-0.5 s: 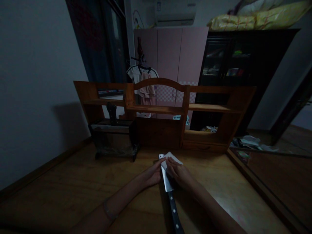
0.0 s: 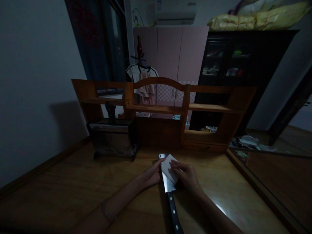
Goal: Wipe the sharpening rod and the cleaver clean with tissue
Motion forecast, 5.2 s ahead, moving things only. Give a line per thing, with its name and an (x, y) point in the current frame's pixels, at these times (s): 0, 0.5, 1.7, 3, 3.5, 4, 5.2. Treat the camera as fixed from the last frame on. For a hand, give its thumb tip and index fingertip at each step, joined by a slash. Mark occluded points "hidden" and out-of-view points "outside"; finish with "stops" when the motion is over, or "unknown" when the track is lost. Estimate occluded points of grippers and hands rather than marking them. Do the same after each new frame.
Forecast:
steel cleaver with black handle: (169, 187) (167, 188) (170, 188) hidden hidden hidden (171, 198)
white folded tissue: (169, 168) (171, 164) (168, 174) hidden hidden hidden (165, 172)
right hand: (173, 168)/(171, 167) (167, 176)/(163, 163) (176, 185)/(155, 191) unknown

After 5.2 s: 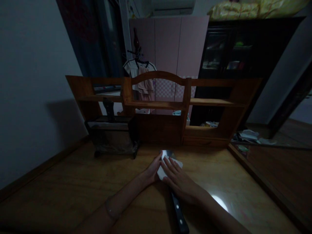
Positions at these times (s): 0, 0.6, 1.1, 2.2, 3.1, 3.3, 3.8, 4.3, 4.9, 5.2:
steel cleaver with black handle: (174, 194) (171, 181) (172, 180) (172, 180) (171, 178) (172, 178) (171, 186) (171, 181) (171, 186) (170, 183)
white folded tissue: (167, 168) (171, 162) (180, 157) hidden (170, 159) (174, 157) (165, 170) (173, 165) (167, 172) (170, 168)
right hand: (167, 179)/(163, 163) (175, 169)/(171, 155) (183, 159)/(179, 150) (189, 162)/(183, 149) (174, 166)/(171, 152) (178, 163)/(175, 152) (168, 177)/(163, 163) (177, 171)/(173, 160) (172, 180)/(164, 168) (174, 178)/(168, 171)

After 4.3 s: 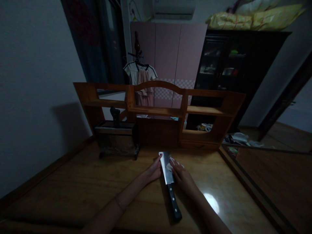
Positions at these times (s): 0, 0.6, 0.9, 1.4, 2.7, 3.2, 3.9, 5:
steel cleaver with black handle: (169, 179) (168, 184) (168, 182) (169, 179) (170, 187) (168, 180) hidden (169, 179)
white folded tissue: (171, 166) (166, 172) (168, 169) (181, 164) (165, 175) (170, 168) (165, 173) (182, 159)
left hand: (164, 155)/(172, 160) (165, 156)/(172, 162) (163, 155)/(171, 160) (165, 157)/(171, 159) (165, 158)/(170, 162) (166, 161)/(170, 161) unknown
right hand: (174, 171)/(170, 162) (169, 179)/(163, 169) (171, 177)/(166, 171) (184, 163)/(181, 158) (169, 178)/(162, 172) (175, 170)/(169, 164) (170, 177)/(165, 168) (187, 164)/(185, 159)

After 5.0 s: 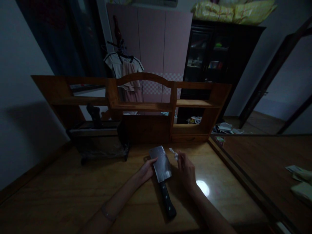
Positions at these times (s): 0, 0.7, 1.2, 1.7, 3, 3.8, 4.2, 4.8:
white folded tissue: (174, 154) (172, 159) (178, 149) (163, 162) (160, 168) (177, 162) (156, 169) (171, 167)
right hand: (179, 159)/(177, 154) (177, 156)/(173, 157) (178, 161)/(174, 152) (163, 175)/(157, 165) (160, 183)/(153, 173) (181, 177)/(173, 165) (161, 185)/(152, 174) (178, 180)/(169, 172)

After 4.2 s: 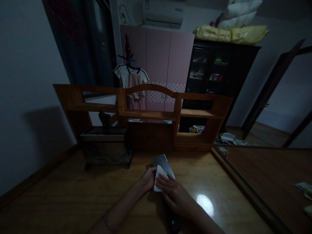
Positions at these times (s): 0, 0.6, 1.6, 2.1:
white folded tissue: (160, 178) (175, 177) (170, 181) (178, 175)
right hand: (165, 195)/(156, 183) (182, 192)/(173, 182) (176, 197)/(167, 186) (184, 186)/(177, 176)

